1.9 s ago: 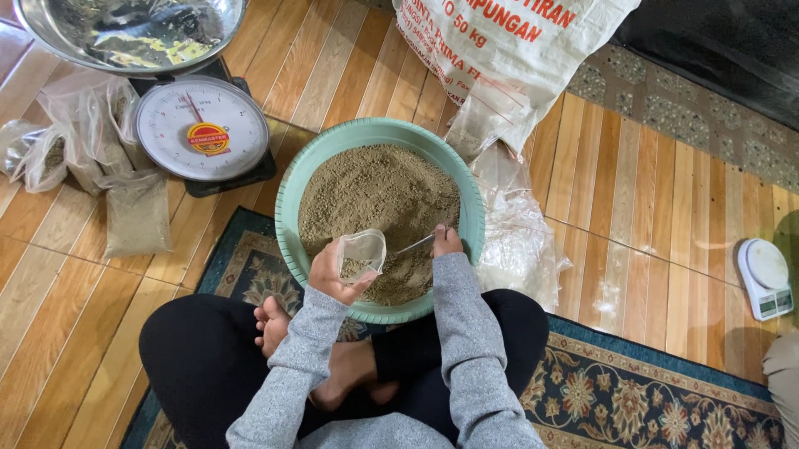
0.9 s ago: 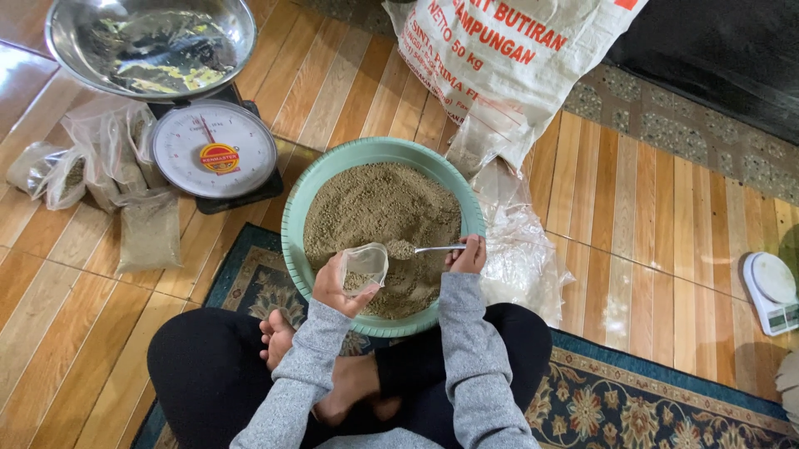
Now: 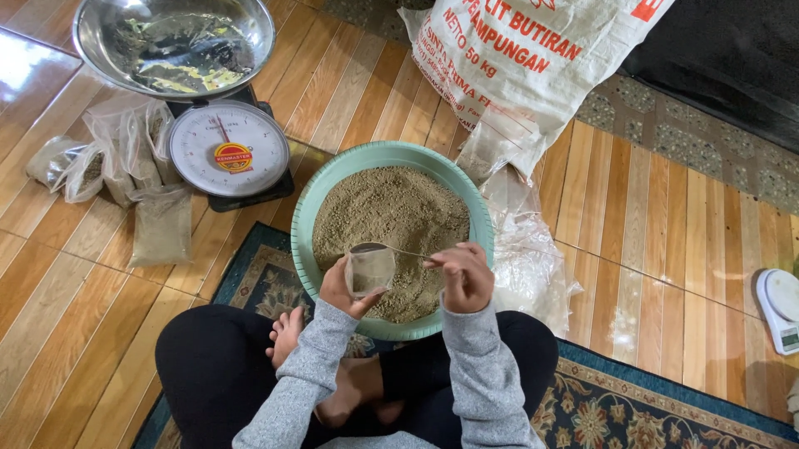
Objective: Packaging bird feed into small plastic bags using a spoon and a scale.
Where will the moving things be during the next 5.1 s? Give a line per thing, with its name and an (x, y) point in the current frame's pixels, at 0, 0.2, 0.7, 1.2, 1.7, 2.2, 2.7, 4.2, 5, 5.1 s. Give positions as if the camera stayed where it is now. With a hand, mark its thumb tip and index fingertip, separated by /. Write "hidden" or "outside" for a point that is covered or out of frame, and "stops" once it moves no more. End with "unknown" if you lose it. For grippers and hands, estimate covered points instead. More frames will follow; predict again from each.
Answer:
metal spoon: (397, 251) (427, 232) (433, 233) (425, 261) (424, 257) (429, 255) (429, 249) (440, 250) (443, 242) (441, 241)
right hand: (451, 260)/(431, 260) (504, 245)/(480, 244) (474, 227)/(461, 232) (454, 237)/(445, 251) (461, 232)/(447, 244) (469, 231)/(456, 243) (472, 232)/(458, 241) (515, 244)/(492, 251) (487, 231)/(474, 235) (477, 232)/(465, 237)

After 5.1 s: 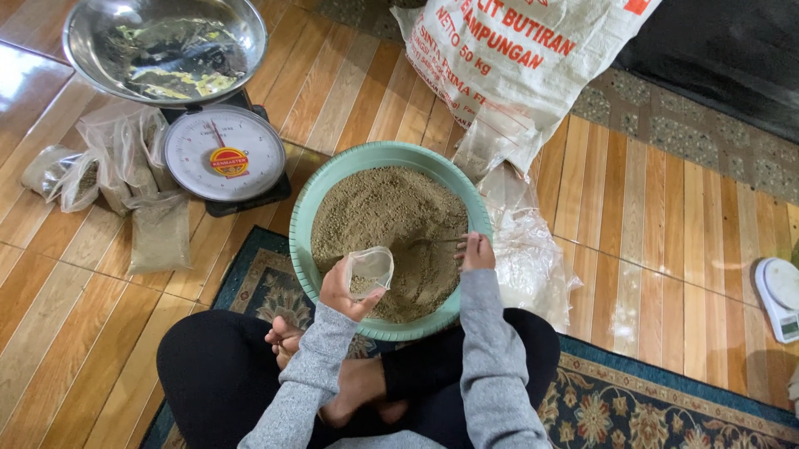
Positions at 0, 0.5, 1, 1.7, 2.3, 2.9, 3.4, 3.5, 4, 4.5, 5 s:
metal spoon: (439, 241) (436, 265) (430, 269) (430, 268) (421, 251) (395, 272) (384, 285) (373, 290) (377, 273) (376, 281) (384, 280)
left hand: (389, 290)/(360, 253) (389, 292)/(360, 254) (391, 292)/(360, 254) (393, 294)/(362, 254) (389, 290)/(357, 253) (375, 306)/(362, 254) (361, 256)/(357, 255) (362, 255)/(359, 256) (364, 247)/(366, 251) (359, 244)/(361, 241) (361, 235)/(363, 237)
right hand: (475, 231)/(464, 237) (464, 237)/(451, 249) (465, 232)/(454, 246) (463, 235)/(454, 247) (481, 226)/(463, 237) (406, 270)/(400, 269) (393, 282)/(396, 284) (379, 288)/(384, 288) (385, 266)/(387, 269) (382, 282)/(380, 282) (395, 282)/(393, 280)

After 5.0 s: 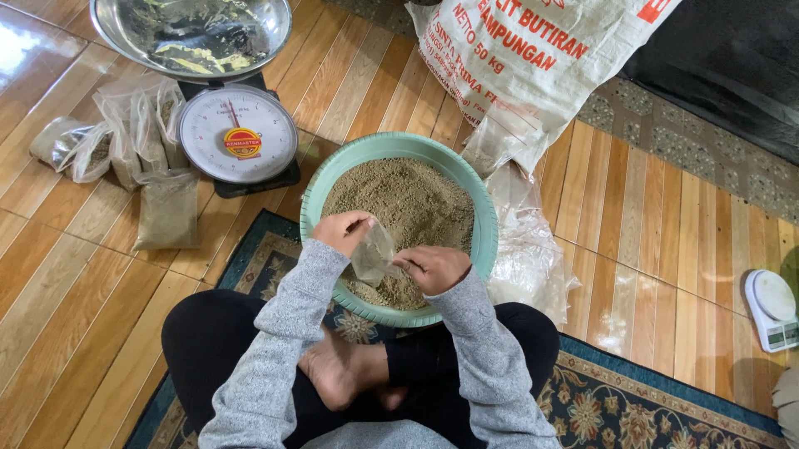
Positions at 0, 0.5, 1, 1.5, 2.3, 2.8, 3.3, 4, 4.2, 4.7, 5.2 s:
metal spoon: (391, 263) (380, 252) (386, 270) (384, 264) (446, 241) (430, 248) (432, 263) (430, 259) (433, 253) (446, 240) (418, 250)
left hand: (368, 219)/(370, 221) (370, 218)/(371, 220) (367, 220)/(370, 221) (366, 220)/(369, 221) (374, 299)/(360, 234) (389, 294)/(356, 232) (387, 292)/(356, 233) stops
right hand: (402, 266)/(400, 264) (382, 251)/(379, 250) (398, 279)/(399, 279) (392, 263)/(390, 260) (487, 245)/(475, 247) (463, 246)/(456, 244) (460, 248)/(460, 271) (468, 244)/(457, 246) (466, 261)/(472, 244) (505, 250)/(494, 249) (482, 256)/(469, 254)

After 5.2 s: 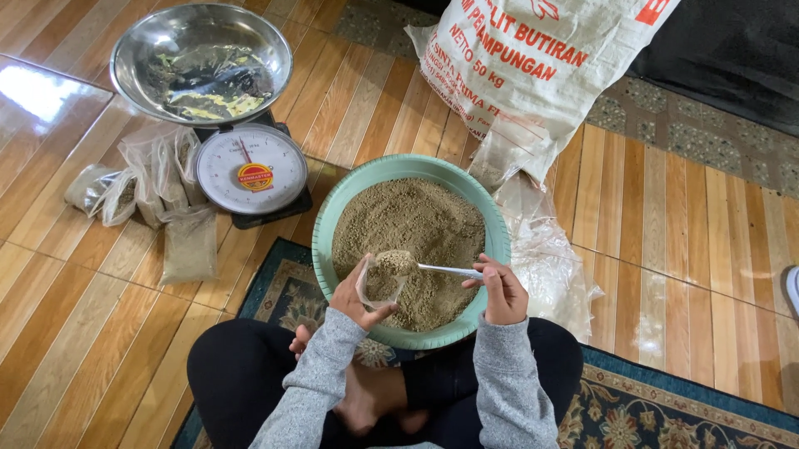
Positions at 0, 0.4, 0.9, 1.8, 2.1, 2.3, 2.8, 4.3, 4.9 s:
metal spoon: (428, 267) (424, 267) (419, 280) (394, 286) (398, 285) (407, 284) (437, 250) (441, 273) (437, 278)
right hand: (493, 269)/(480, 268) (484, 276)/(470, 271) (443, 291)/(436, 288) (395, 285)/(399, 284) (402, 284)/(406, 285) (408, 282)/(413, 286) (515, 258)/(500, 268) (472, 257)/(469, 281) (466, 261)/(454, 272)

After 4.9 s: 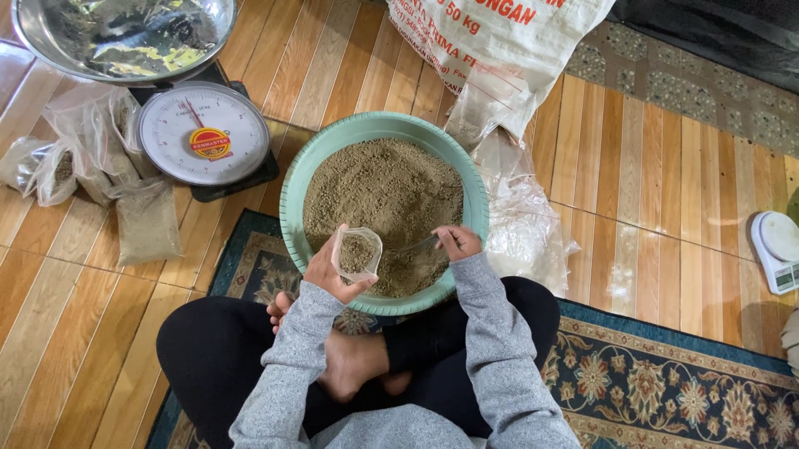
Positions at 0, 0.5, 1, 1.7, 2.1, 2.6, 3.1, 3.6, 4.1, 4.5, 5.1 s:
metal spoon: (415, 246) (422, 246) (419, 232) (429, 210) (433, 223) (428, 238) (419, 256) (429, 236) (391, 235) (421, 221) (431, 234)
right hand: (444, 227)/(432, 239) (468, 218)/(455, 225) (491, 212)/(473, 218) (504, 218)/(485, 217) (453, 208)/(445, 215) (447, 213)/(438, 226) (444, 212)/(437, 225) (485, 199)/(474, 211) (429, 240)/(419, 238) (459, 211)/(449, 216) (464, 217)/(453, 226)

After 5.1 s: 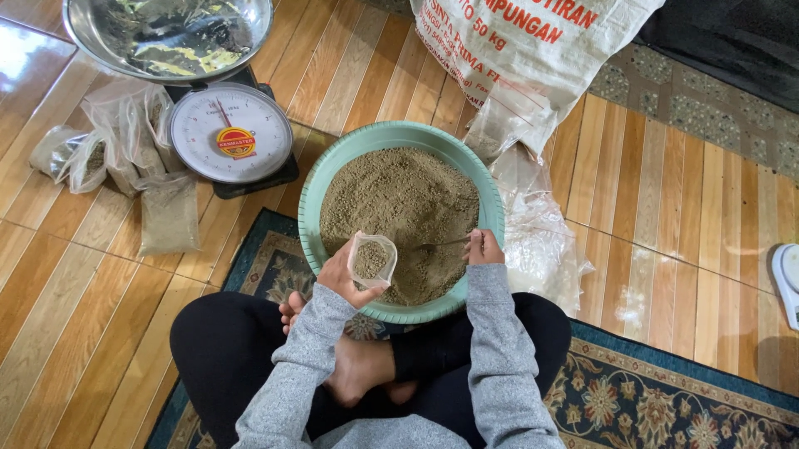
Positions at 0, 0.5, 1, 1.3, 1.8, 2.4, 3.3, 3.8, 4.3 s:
metal spoon: (444, 244) (457, 249) (441, 257) (448, 244) (401, 248) (395, 254) (387, 255) (406, 251) (440, 244)
right hand: (479, 230)/(467, 238) (480, 230)/(469, 244) (488, 228)/(477, 238) (510, 223)/(495, 230) (444, 253)/(433, 252) (412, 253)/(406, 255) (404, 241)/(404, 255) (433, 260)/(425, 261) (478, 229)/(466, 238)

